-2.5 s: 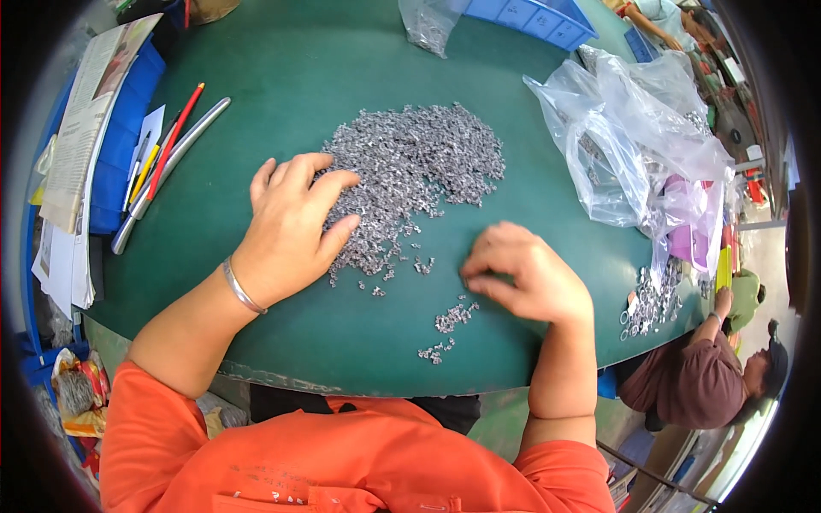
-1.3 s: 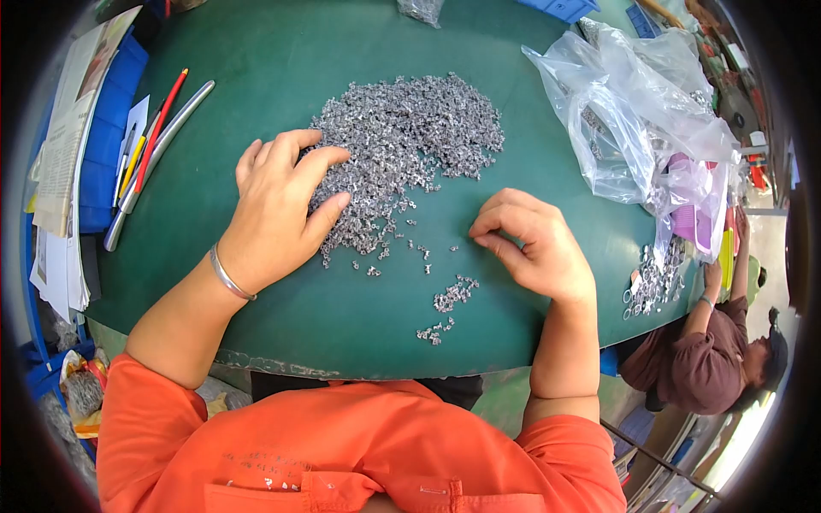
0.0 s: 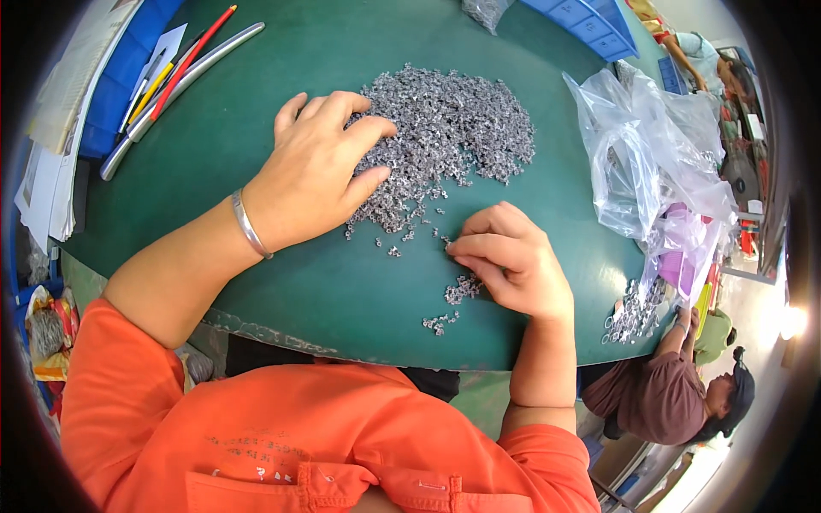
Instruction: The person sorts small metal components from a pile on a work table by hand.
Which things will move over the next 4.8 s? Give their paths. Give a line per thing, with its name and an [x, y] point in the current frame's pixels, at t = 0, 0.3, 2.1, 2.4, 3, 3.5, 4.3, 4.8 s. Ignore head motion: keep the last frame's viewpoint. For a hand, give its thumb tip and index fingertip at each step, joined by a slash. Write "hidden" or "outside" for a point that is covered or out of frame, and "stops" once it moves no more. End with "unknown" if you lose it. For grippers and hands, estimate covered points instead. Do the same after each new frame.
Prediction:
right hand: [464, 266]/[462, 258] [460, 250]/[461, 243] [464, 238]/[463, 229] [455, 239]/[450, 227] [465, 238]/[435, 211] [467, 243]/[467, 230] [472, 260]/[469, 251] [459, 262]/[456, 253]

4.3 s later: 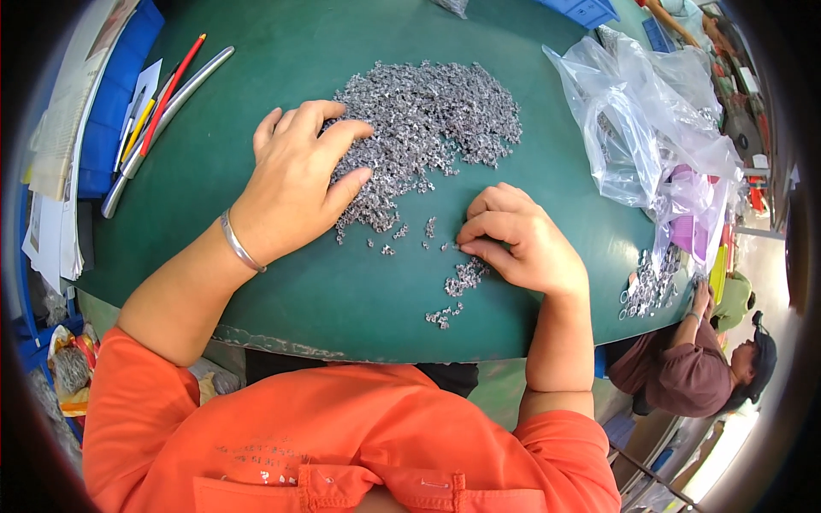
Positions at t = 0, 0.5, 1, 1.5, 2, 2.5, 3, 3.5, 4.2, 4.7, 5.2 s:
small gray metal component: hidden hidden [451, 241] [451, 241] [426, 242] hidden hidden hidden hidden hidden hidden
left hand: [353, 170]/[360, 130] [355, 171]/[361, 130] [353, 170]/[360, 130] [354, 173]/[361, 133] [390, 225]/[398, 191] outside outside [344, 164]/[349, 142] [336, 173]/[348, 147] [338, 170]/[350, 144] unknown
right hand: [472, 250]/[468, 241] [459, 253]/[453, 244] [482, 230]/[477, 222] [478, 236]/[474, 227] [436, 228]/[444, 210] [472, 187]/[475, 156] [488, 178]/[487, 164] [447, 221]/[436, 210] [507, 200]/[505, 189] [481, 224]/[482, 218] [467, 224]/[461, 212]

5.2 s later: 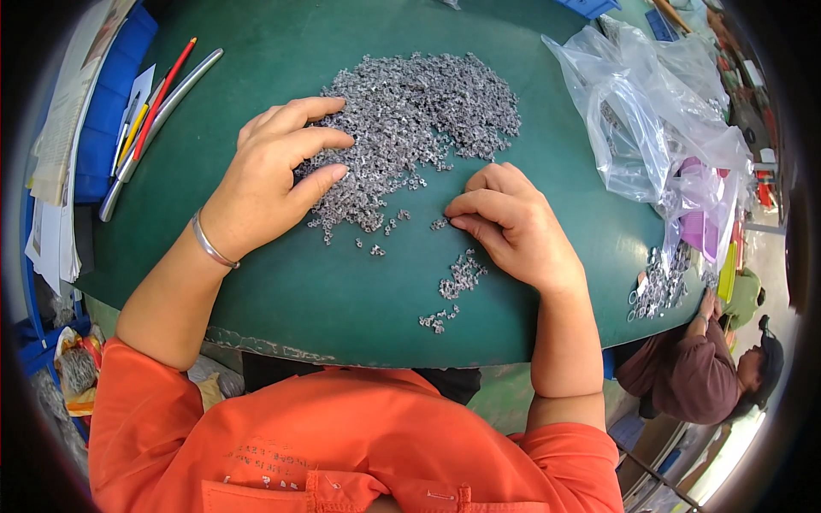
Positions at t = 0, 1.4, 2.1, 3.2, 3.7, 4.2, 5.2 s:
right hand: [465, 221]/[457, 209] [473, 235]/[464, 221] [494, 215]/[489, 204] [459, 234]/[455, 221] [467, 217]/[463, 209] [476, 211]/[472, 205] [425, 240]/[408, 226]

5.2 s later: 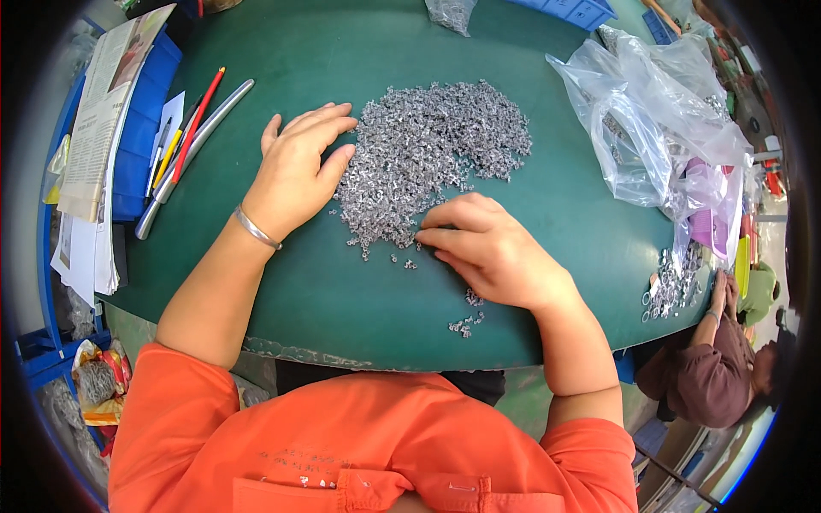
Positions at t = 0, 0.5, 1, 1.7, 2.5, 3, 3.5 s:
small gray metal component: [417, 241] [448, 239] [447, 241] [460, 235] hidden hidden hidden
right hand: [449, 254]/[433, 241] [482, 232]/[472, 223] [464, 240]/[458, 230] [476, 235]/[471, 225] [485, 239]/[483, 231] [493, 258]/[488, 250] [502, 214]/[505, 206]

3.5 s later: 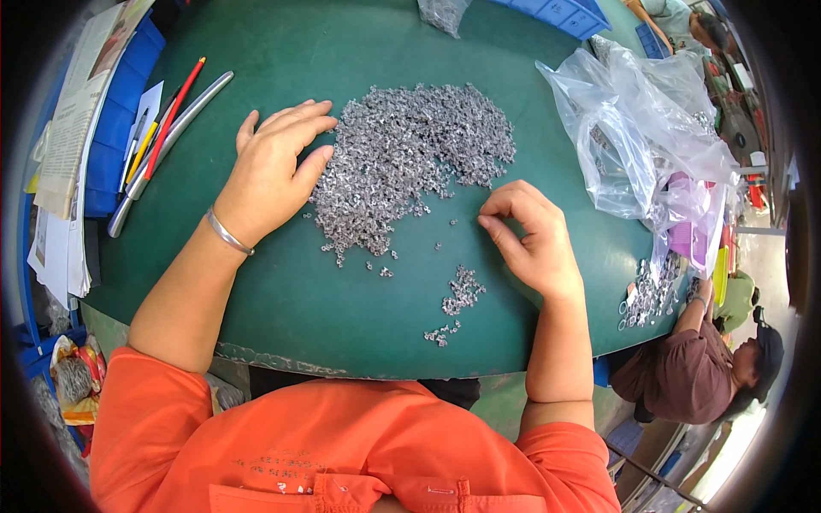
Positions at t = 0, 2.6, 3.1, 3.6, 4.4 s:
right hand: [484, 222]/[488, 215] [459, 248]/[453, 242] [464, 235]/[461, 227] [473, 237]/[469, 229] [466, 241]/[464, 232]

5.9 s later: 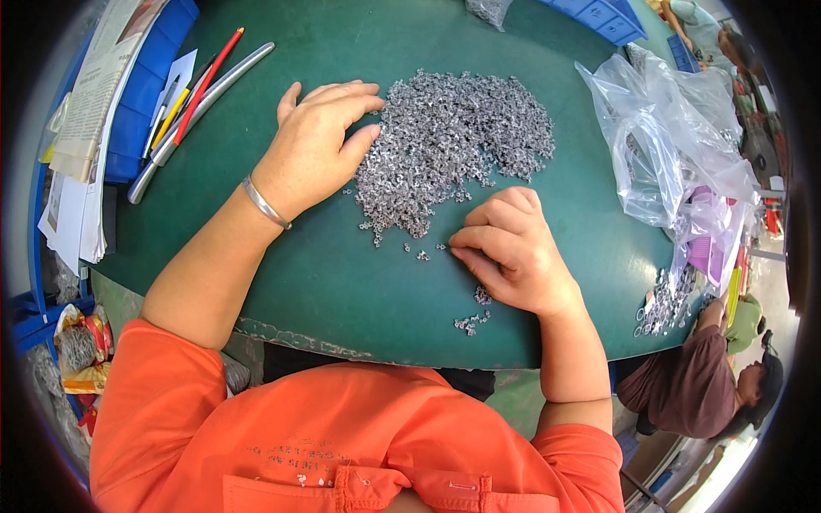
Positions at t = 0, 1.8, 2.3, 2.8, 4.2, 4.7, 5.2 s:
small gray metal component: [441, 246] [485, 231] [485, 233] [483, 236] hidden hidden hidden
right hand: [461, 250]/[459, 242] [487, 237]/[520, 228] [490, 237]/[521, 229] [494, 237]/[522, 227] [502, 235]/[504, 227] [510, 234]/[492, 225] [490, 232]/[491, 218]

